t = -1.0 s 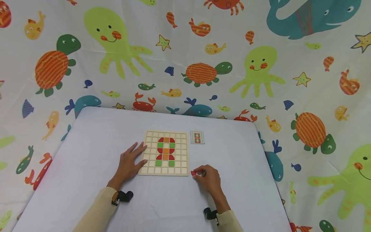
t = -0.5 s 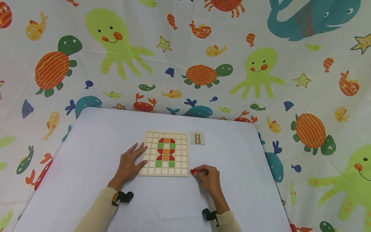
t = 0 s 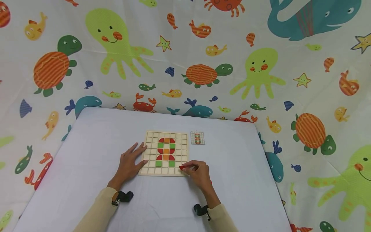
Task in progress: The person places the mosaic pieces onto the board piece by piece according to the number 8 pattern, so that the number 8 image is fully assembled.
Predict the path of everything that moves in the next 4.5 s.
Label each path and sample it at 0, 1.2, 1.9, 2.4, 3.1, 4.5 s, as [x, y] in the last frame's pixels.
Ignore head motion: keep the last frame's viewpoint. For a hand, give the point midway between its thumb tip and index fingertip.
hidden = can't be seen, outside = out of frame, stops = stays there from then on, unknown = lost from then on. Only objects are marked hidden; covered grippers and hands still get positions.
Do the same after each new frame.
red quarter-circle mosaic piece: [181, 168] [158, 170] stops
orange square mosaic piece: hidden [203, 180] [203, 180] [203, 180] [203, 180] [178, 171]
right hand: [179, 168] [155, 170] [170, 167] [194, 169] [200, 181] [175, 169]

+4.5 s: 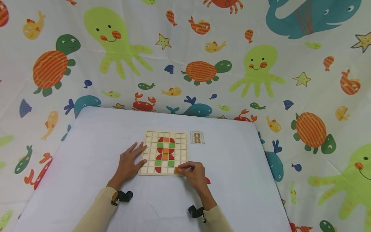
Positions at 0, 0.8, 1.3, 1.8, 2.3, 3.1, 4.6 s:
orange square mosaic piece: [178, 170] [164, 170] stops
red quarter-circle mosaic piece: [208, 181] [208, 181] [208, 181] [208, 180] [207, 179] [197, 175] [170, 170]
right hand: [175, 169] [162, 169] [165, 168] [192, 174] [204, 181] [195, 175] [169, 169]

